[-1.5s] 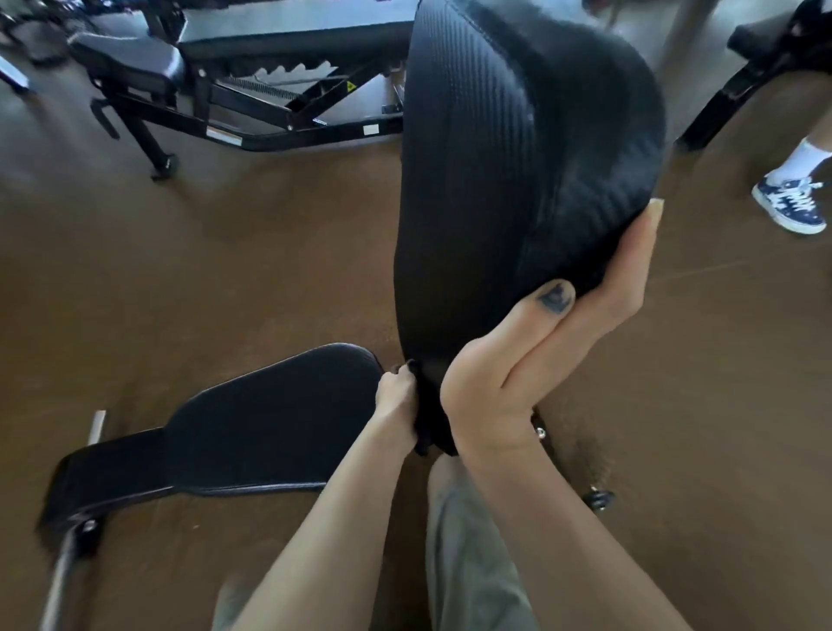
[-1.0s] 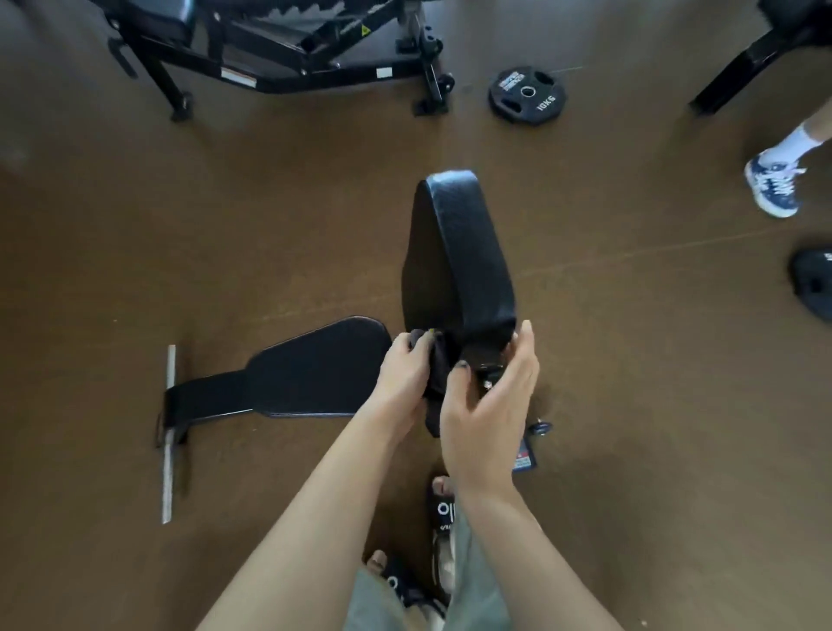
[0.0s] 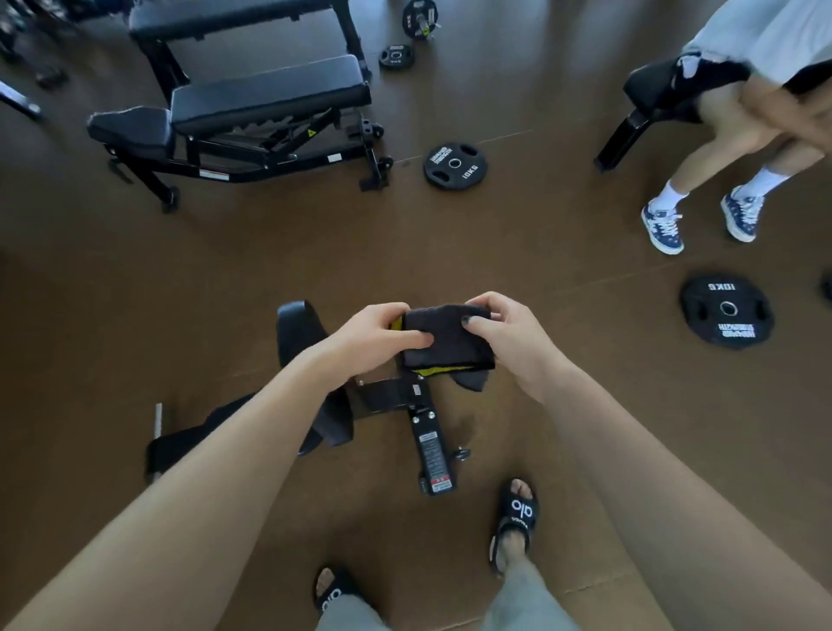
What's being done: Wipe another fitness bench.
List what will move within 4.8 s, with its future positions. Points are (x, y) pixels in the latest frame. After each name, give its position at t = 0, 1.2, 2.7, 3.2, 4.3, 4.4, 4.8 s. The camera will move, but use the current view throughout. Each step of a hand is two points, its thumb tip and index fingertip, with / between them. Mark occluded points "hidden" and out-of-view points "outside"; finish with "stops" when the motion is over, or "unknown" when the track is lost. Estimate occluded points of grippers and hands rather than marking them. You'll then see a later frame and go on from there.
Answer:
gray and yellow cleaning cloth: (446, 342) (401, 45) (337, 69) stops
left hand: (431, 335)/(425, 333) (382, 34)/(379, 24) (319, 78)/(315, 76) stops
right hand: (468, 323)/(459, 319) (416, 34)/(405, 30) (328, 72)/(328, 66) stops

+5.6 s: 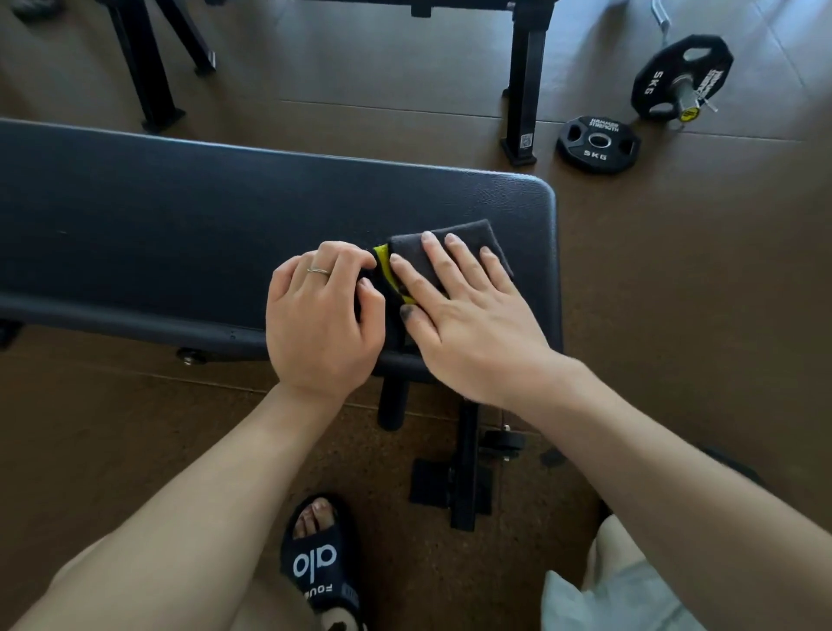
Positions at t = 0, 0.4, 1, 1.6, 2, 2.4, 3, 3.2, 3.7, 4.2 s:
gray and yellow cleaning cloth: (442, 267) (476, 180) (533, 198) (497, 267) (485, 317) (387, 288) (352, 297) (399, 310) (396, 307) (342, 315)
left hand: (360, 275)/(366, 265) (356, 281)/(361, 278) (356, 279)/(363, 281) (360, 278)/(364, 281) (370, 279)/(367, 280) (262, 234)/(267, 252) (254, 237)/(265, 257) (266, 238)/(281, 260) (215, 248)/(228, 236) (207, 250)/(227, 235)
right hand: (408, 302)/(398, 247) (470, 182)/(476, 151) (513, 210)/(532, 175) (455, 292)/(462, 239) (484, 376)/(468, 317) (374, 346)/(365, 287) (356, 350)/(335, 289) (410, 367)/(385, 303) (405, 365)/(382, 303) (376, 368)/(325, 317)

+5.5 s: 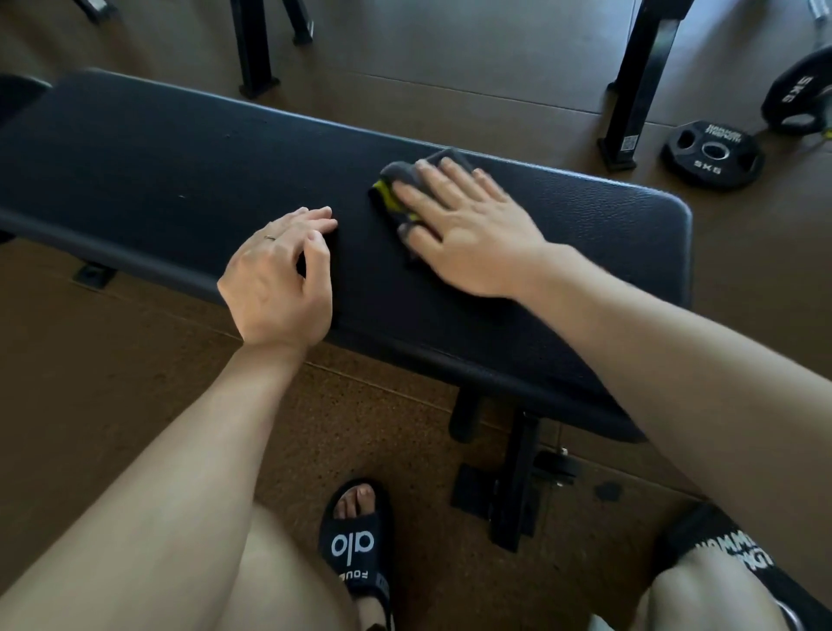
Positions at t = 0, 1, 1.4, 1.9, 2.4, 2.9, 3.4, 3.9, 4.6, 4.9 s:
gray and yellow cleaning cloth: (421, 195) (476, 176) (484, 192) (485, 239) (443, 281) (412, 287) (331, 272) (305, 261) (453, 261) (292, 256)
left hand: (299, 229)/(328, 219) (306, 232)/(330, 221) (301, 237)/(328, 221) (304, 240)/(328, 219) (309, 240)/(329, 221) (254, 188)/(260, 195) (253, 195)/(264, 205) (255, 197)/(265, 208) (244, 187)/(261, 205) (237, 183)/(258, 202)
right hand: (407, 224)/(400, 177) (430, 201)/(447, 156) (465, 222)/(465, 174) (459, 275)/(458, 213) (414, 321)/(418, 252) (357, 331)/(403, 252) (281, 308)/(329, 242) (276, 299)/(294, 238) (424, 266)/(452, 222) (251, 285)/(278, 233)

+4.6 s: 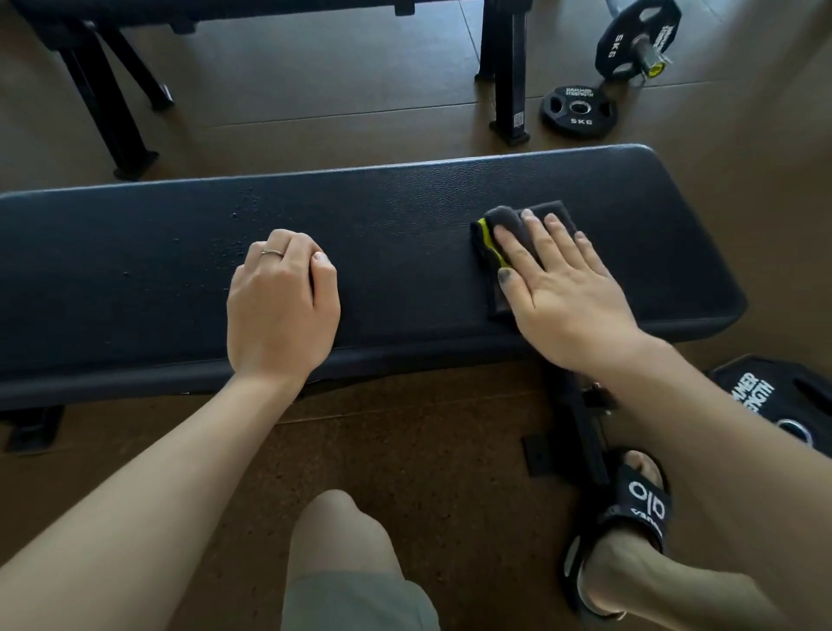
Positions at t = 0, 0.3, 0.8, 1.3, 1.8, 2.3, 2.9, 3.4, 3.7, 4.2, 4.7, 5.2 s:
gray and yellow cleaning cloth: (524, 251) (389, 300) (351, 315) (312, 271) (287, 259) (338, 173) (339, 177) (367, 246) (316, 290) (341, 297) (321, 299) (315, 279)
left hand: (312, 254)/(315, 268) (306, 252)/(312, 266) (203, 253)/(214, 270) (192, 266)/(202, 293) (190, 268)/(202, 301) (185, 272)/(199, 311) (180, 272)/(199, 312) (182, 273)/(200, 316) stops
right hand: (506, 264)/(501, 220) (367, 342)/(359, 285) (328, 359)/(312, 306) (294, 292)/(272, 253) (270, 281)/(247, 243) (340, 190)/(333, 158) (343, 196)/(335, 163) (364, 265)/(342, 222) (291, 326)/(274, 273) (317, 329)/(301, 277) (290, 330)/(277, 277) (309, 316)/(283, 273)

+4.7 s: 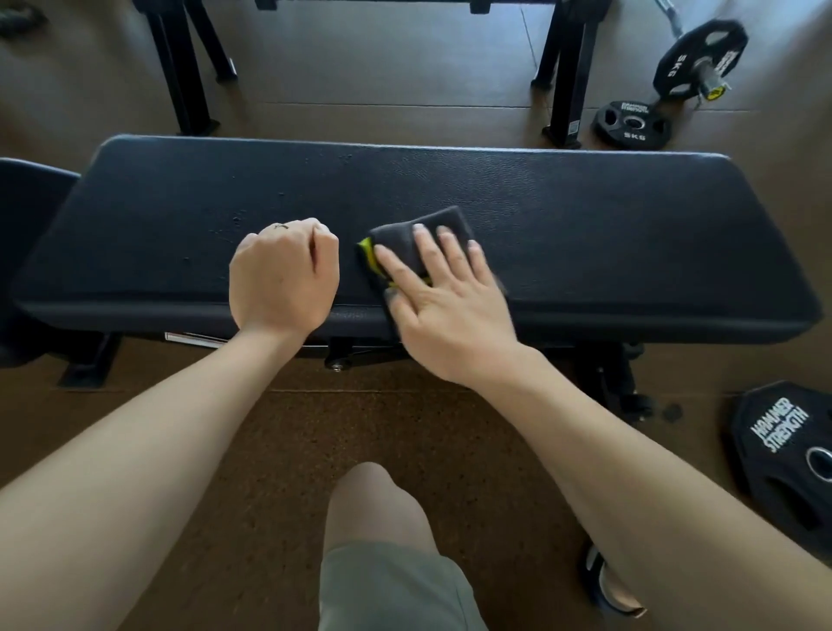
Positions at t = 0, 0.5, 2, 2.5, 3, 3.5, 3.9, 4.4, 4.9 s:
gray and yellow cleaning cloth: (422, 260) (418, 242) (344, 160) (294, 144) (271, 194) (249, 269) (245, 279) (157, 270) (116, 235)
left hand: (309, 227)/(316, 268) (306, 224)/(315, 264) (258, 226)/(268, 247) (186, 248)/(206, 252) (176, 265)/(183, 255) (57, 276)/(1, 268) (44, 275)/(33, 279) (37, 277)/(26, 279) (26, 287)/(29, 277)
right hand: (394, 285)/(383, 237) (410, 275)/(386, 234) (342, 178)/(323, 150) (296, 150)/(293, 126) (257, 224)/(245, 185) (248, 317)/(220, 265) (266, 321)/(222, 282) (176, 315)/(139, 262) (97, 271)/(82, 230)

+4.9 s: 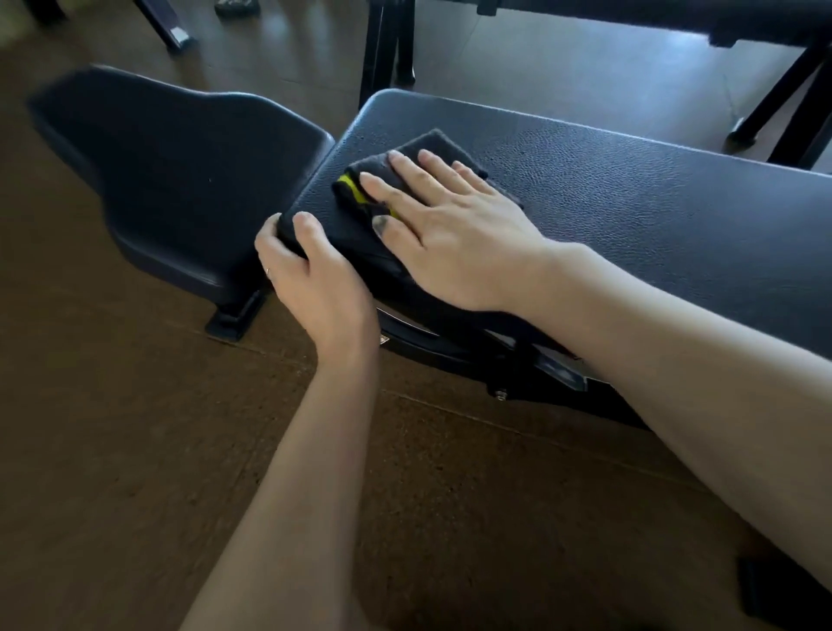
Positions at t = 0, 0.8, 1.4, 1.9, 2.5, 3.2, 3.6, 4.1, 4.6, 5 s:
gray and yellow cleaning cloth: (406, 183) (442, 223) (403, 172) (449, 209) (420, 156) (513, 119) (556, 150) (380, 109) (372, 106) (359, 122)
left hand: (299, 219)/(289, 211) (322, 210)/(290, 193) (325, 229)/(293, 192) (326, 231)/(293, 194) (326, 235)/(294, 193) (332, 235)/(302, 193) (330, 234)/(297, 192) (331, 235)/(301, 194) (292, 241)/(279, 207) (291, 244)/(278, 208)
right hand: (380, 219)/(365, 171) (428, 260)/(393, 207) (391, 201)/(365, 159) (434, 239)/(403, 190) (402, 179)/(382, 139) (521, 115)/(513, 96) (540, 169)/(522, 130) (327, 150)/(313, 126) (351, 138)/(329, 124) (334, 146)/(315, 144)

